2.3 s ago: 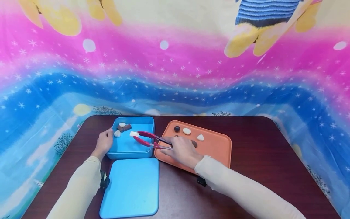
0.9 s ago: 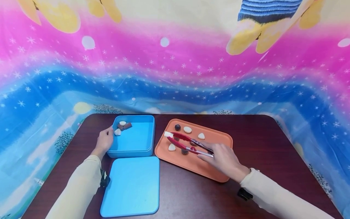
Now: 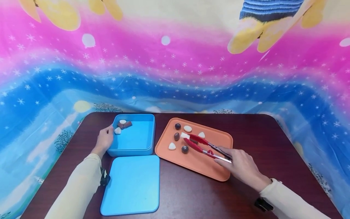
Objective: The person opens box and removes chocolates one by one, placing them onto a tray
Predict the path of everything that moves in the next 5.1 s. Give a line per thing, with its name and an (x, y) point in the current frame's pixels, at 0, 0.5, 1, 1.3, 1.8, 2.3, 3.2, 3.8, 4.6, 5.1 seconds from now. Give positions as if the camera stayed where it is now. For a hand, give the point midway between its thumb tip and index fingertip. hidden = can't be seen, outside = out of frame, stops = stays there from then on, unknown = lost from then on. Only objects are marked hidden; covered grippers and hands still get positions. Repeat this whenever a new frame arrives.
red-tipped metal tongs: (207, 148) (220, 150) (229, 154) (229, 155) (230, 155) (232, 153) (224, 148) (213, 146) (196, 144) (186, 143)
white rectangular chocolate: (185, 136) (198, 137) (206, 140) (207, 142) stops
right hand: (218, 154) (231, 157) (238, 161) (239, 162) (239, 162) (240, 159) (233, 152) (222, 150) (203, 152) (192, 150)

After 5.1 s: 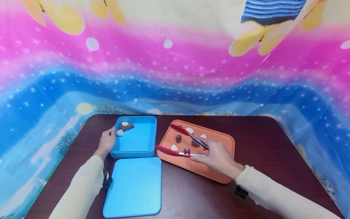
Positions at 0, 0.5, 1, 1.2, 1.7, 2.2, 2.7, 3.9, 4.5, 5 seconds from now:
red-tipped metal tongs: (188, 145) (177, 143) (167, 139) (163, 137) (155, 136) (145, 138) (138, 138) stops
right hand: (193, 151) (183, 148) (173, 145) (169, 144) (160, 139) (149, 140) (144, 141) stops

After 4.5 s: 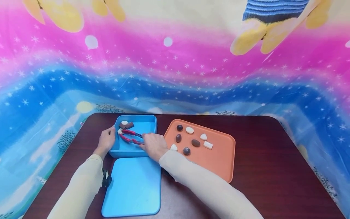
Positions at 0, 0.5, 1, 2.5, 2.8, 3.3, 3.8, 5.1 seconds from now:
red-tipped metal tongs: (136, 138) (137, 137) (141, 135) (164, 144) (174, 143) (190, 146) (201, 159) (214, 167)
white heart-shaped chocolate: (120, 131) (119, 129) (122, 127) (141, 133) (151, 131) (166, 133) (176, 146) (180, 160)
right hand: (143, 143) (143, 141) (148, 140) (174, 148) (184, 149) (201, 151) (211, 164) (223, 171)

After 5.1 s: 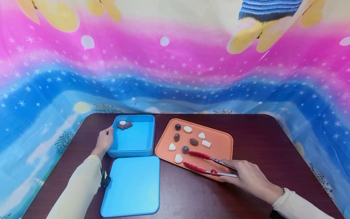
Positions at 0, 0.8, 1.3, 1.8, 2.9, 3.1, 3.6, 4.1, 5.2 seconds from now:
red-tipped metal tongs: (212, 165) (217, 160) (212, 151) (204, 146) (175, 138) (171, 137) (161, 135) (153, 131) (143, 129)
right hand: (221, 170) (226, 163) (222, 159) (211, 153) (181, 143) (177, 141) (168, 143) (159, 134) (148, 131)

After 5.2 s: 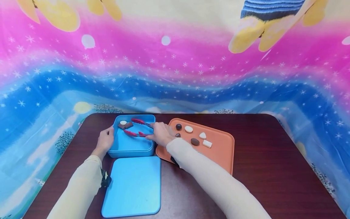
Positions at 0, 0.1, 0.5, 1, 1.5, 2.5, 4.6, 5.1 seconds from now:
red-tipped metal tongs: (143, 129) (143, 129) (143, 129) (143, 129) (146, 130) (168, 133) (234, 157) (227, 163)
brown rectangular chocolate: (129, 125) (129, 125) (128, 126) (127, 126) (127, 126) (146, 126) (209, 144) (202, 151)
right hand: (148, 131) (148, 131) (149, 132) (149, 132) (151, 132) (175, 138) (244, 165) (236, 169)

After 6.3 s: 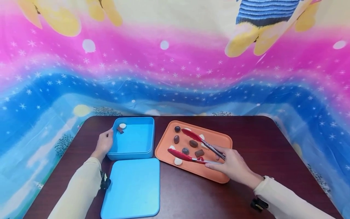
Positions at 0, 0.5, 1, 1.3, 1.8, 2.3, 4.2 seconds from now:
red-tipped metal tongs: (202, 151) (187, 145) (176, 142) (171, 140) (160, 137) (154, 134) (139, 131)
right hand: (209, 155) (192, 152) (182, 149) (176, 147) (168, 146) (159, 136) (145, 134)

